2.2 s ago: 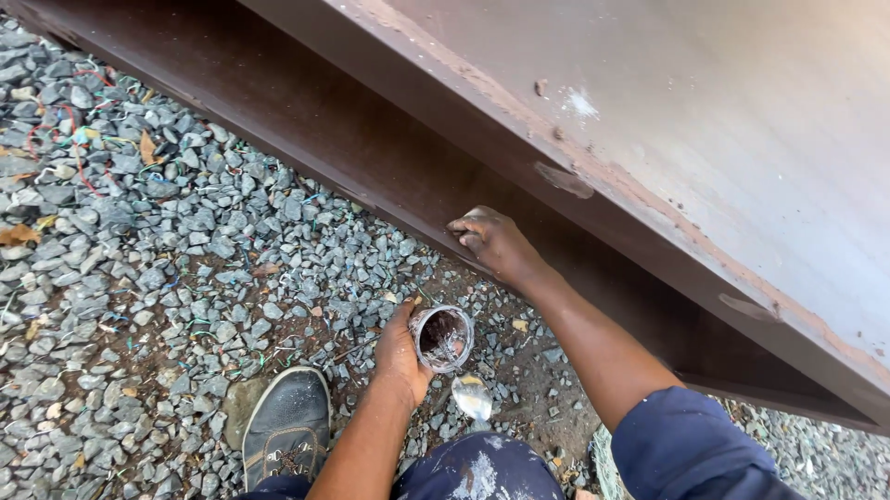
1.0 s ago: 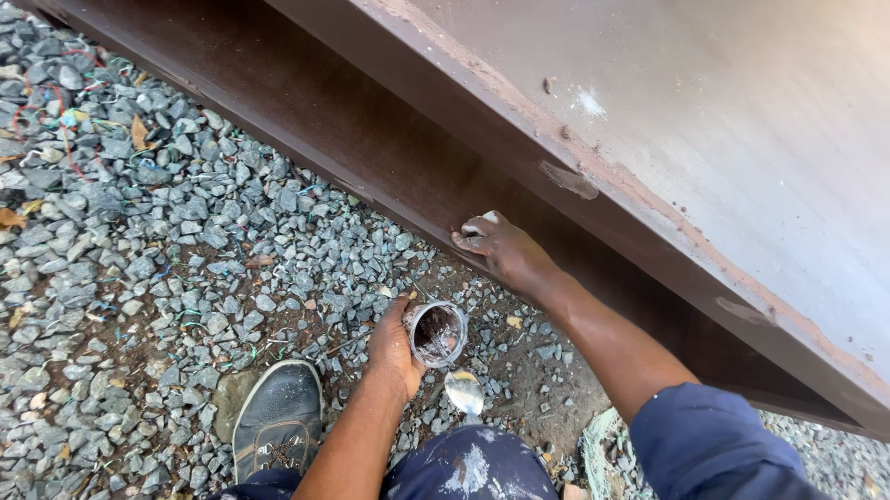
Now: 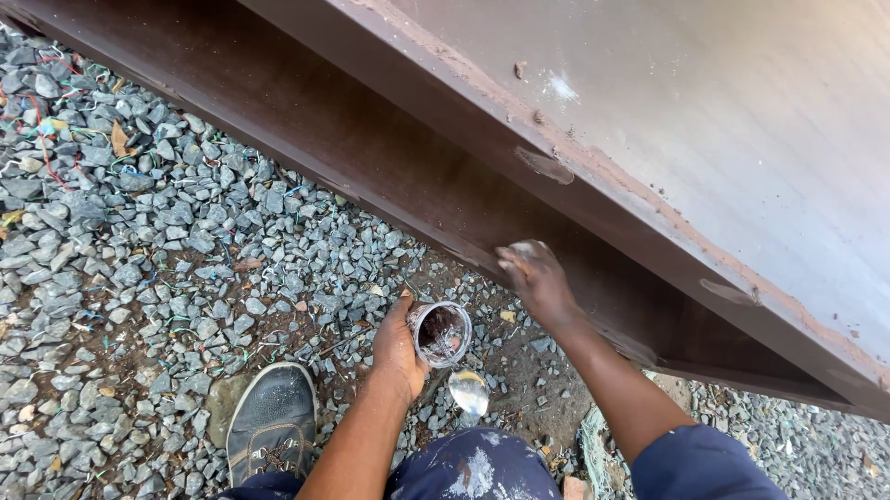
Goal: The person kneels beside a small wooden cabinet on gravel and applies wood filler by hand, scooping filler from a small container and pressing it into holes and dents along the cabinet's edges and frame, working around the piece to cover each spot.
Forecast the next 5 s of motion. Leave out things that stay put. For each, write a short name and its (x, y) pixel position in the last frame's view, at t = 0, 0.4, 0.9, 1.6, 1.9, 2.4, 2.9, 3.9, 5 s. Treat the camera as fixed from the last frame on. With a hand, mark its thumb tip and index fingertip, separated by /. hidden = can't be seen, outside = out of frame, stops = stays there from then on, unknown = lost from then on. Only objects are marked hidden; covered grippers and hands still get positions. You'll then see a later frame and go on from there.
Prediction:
clear plastic cup of brown wood filler with spoon: (441, 333) (422, 329) (401, 325) (393, 316) (409, 316) (410, 313) (385, 307) (338, 305) (324, 280)
left hand: (408, 299)/(422, 306) (391, 291)/(404, 303) (359, 294)/(374, 306) (352, 289)/(367, 300) (370, 286)/(379, 300) (368, 286)/(381, 298) (345, 279)/(363, 291) (286, 282)/(308, 285) (288, 269)/(308, 272)
right hand: (504, 266)/(501, 254) (469, 258)/(467, 259) (407, 216)/(404, 204) (451, 234)/(433, 228) (507, 264)/(475, 254) (453, 243)/(450, 239) (379, 195)/(379, 190) (393, 192)/(332, 186) (338, 279)/(326, 273)

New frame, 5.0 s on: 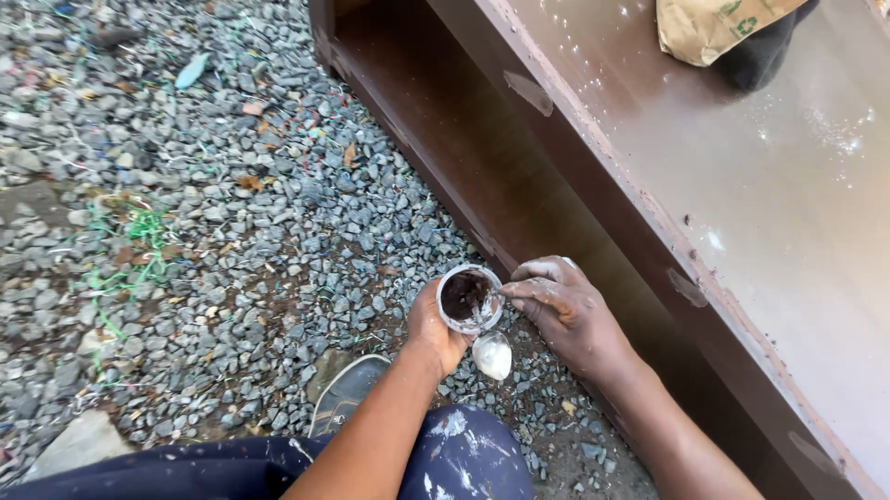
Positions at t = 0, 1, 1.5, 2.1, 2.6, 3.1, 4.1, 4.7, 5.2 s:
clear plastic cup of brown wood filler with spoon: (469, 299) (390, 223) (370, 253) (381, 266) (382, 276) (379, 257) (376, 265) (391, 274) (386, 274)
left hand: (448, 280)/(460, 288) (378, 168)/(383, 191) (353, 212)/(357, 228) (360, 231)/(371, 252) (358, 238)/(372, 254) (344, 220)/(370, 240) (358, 213)/(374, 237) (374, 219)/(386, 243) (370, 220)/(383, 244)
right hand: (511, 298)/(503, 291) (393, 239)/(382, 238) (358, 262)/(355, 266) (381, 265)/(378, 265) (334, 284)/(365, 288) (385, 251)/(385, 257) (478, 203)/(463, 195) (529, 262)/(490, 244) (517, 225)/(515, 223)

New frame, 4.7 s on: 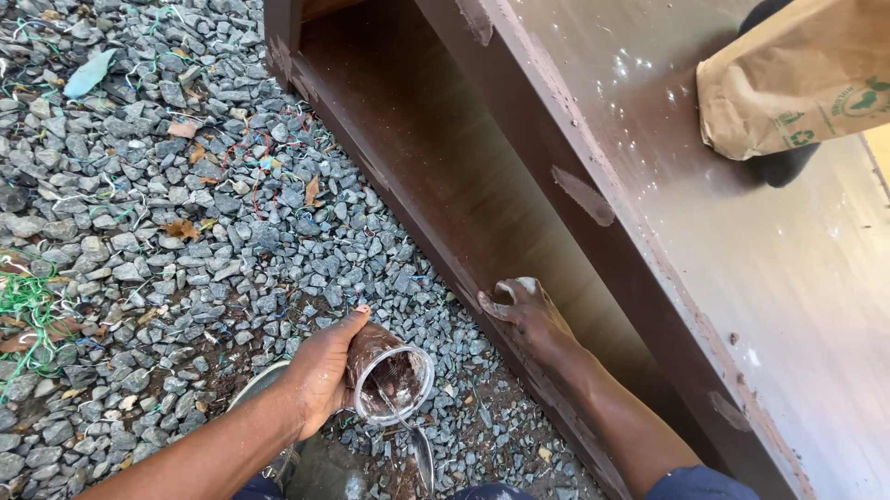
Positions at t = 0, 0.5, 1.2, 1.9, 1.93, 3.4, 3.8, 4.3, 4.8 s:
clear plastic cup of brown wood filler with spoon: (389, 378) (383, 378) (345, 329) (357, 329) (358, 331) (336, 328) (334, 331) (334, 334) (342, 366)
left hand: (366, 308)/(381, 336) (361, 310)/(377, 337) (307, 268)/(334, 291) (320, 270)/(346, 293) (321, 271)/(348, 294) (308, 303)/(340, 317) (278, 289)/(325, 297) (285, 297)/(328, 298) (299, 339)/(312, 340)
right hand: (521, 325)/(482, 307) (513, 290)/(509, 286) (432, 223)/(429, 213) (495, 289)/(457, 260) (498, 291)/(457, 264) (376, 339)/(385, 329) (345, 362)/(331, 343) (337, 358)/(333, 335) (332, 392)/(318, 367)

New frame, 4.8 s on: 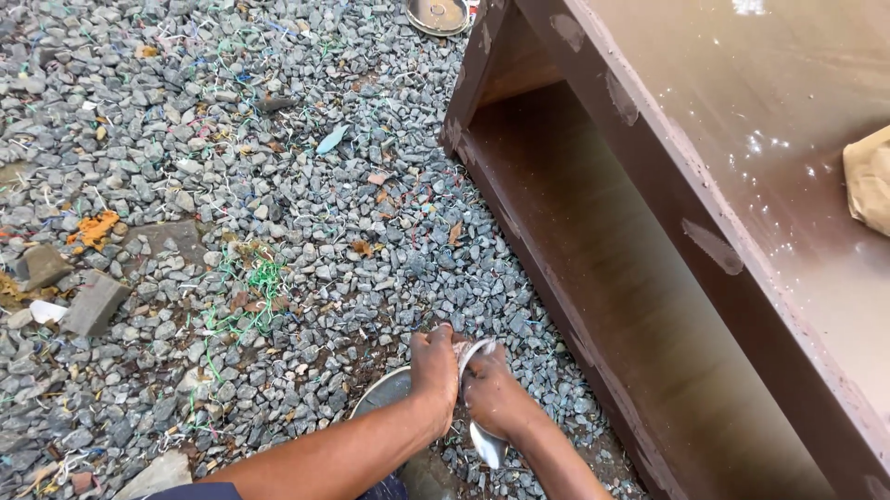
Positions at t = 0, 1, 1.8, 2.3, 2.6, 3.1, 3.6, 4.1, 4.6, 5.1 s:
clear plastic cup of brown wood filler with spoon: (471, 365) (462, 337) (478, 291) (482, 263) (452, 269) (476, 285) (495, 292) (491, 295) (493, 294) (476, 287)
left hand: (443, 334)/(451, 339) (432, 305)/(459, 319) (449, 255)/(459, 271) (459, 223)/(480, 246) (430, 227)/(446, 247) (452, 243)/(463, 257) (470, 246)/(481, 264) (464, 251)/(482, 269) (467, 252)/(481, 272) (446, 245)/(459, 264)
right hand: (461, 383)/(450, 364) (493, 298)/(493, 312) (549, 226)/(548, 231) (560, 232)/(556, 232) (525, 213)/(523, 207) (568, 261)/(532, 234) (576, 299)/(563, 280) (537, 253)/(536, 244) (563, 242)/(562, 244) (540, 192)/(540, 190)

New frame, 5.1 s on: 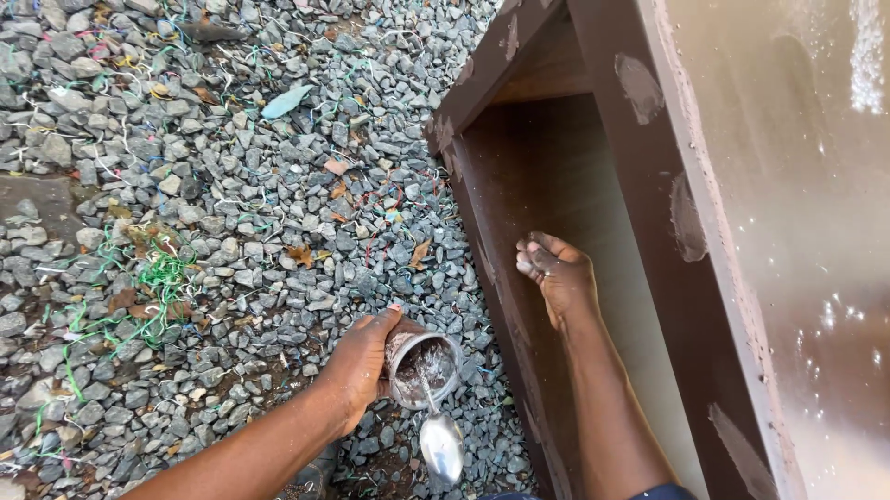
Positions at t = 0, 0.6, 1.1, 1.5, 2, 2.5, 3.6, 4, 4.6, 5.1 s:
clear plastic cup of brown wood filler with spoon: (421, 367) (407, 344) (409, 343) (416, 346) (401, 335) (400, 320) (401, 290) (413, 289) (407, 288) (386, 270)
left hand: (395, 303)/(407, 328) (376, 287)/(392, 308) (378, 285)/(387, 305) (384, 283)/(368, 300) (374, 278)/(393, 298) (370, 264)/(388, 285) (367, 237)/(388, 256) (381, 235)/(405, 261) (368, 237)/(389, 255) (352, 224)/(376, 242)
right hand: (527, 245)/(527, 238) (506, 229)/(500, 217) (523, 260)/(486, 228) (524, 305)/(507, 284) (498, 283)/(507, 268) (503, 229)/(504, 216) (470, 180)/(467, 168) (486, 235)/(478, 213) (488, 220)/(483, 220) (479, 151)/(472, 141)

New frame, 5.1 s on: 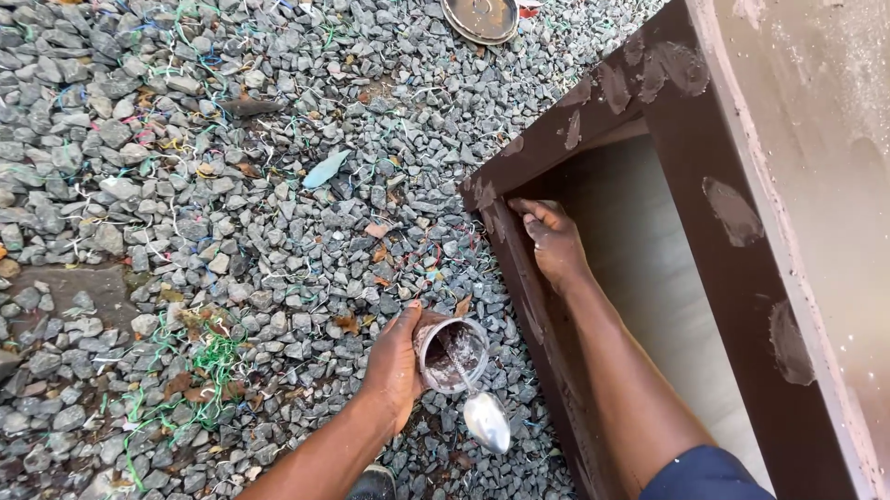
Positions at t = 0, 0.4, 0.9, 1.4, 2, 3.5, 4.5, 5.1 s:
clear plastic cup of brown wood filler with spoon: (451, 353) (455, 343) (463, 335) (473, 365) (482, 400) (450, 343) (458, 354) outside
left hand: (414, 308)/(438, 323) (418, 297)/(442, 314) (424, 300)/(441, 308) (433, 329)/(458, 350) (453, 365)/(459, 378) (408, 320)/(431, 329) (416, 329)/(441, 333) outside
right hand: (524, 215)/(515, 203) (544, 256)/(501, 217) (527, 314)/(529, 292) (520, 390)/(501, 379) (499, 437)/(498, 434) (538, 241)/(517, 236) (575, 334)/(527, 288) outside

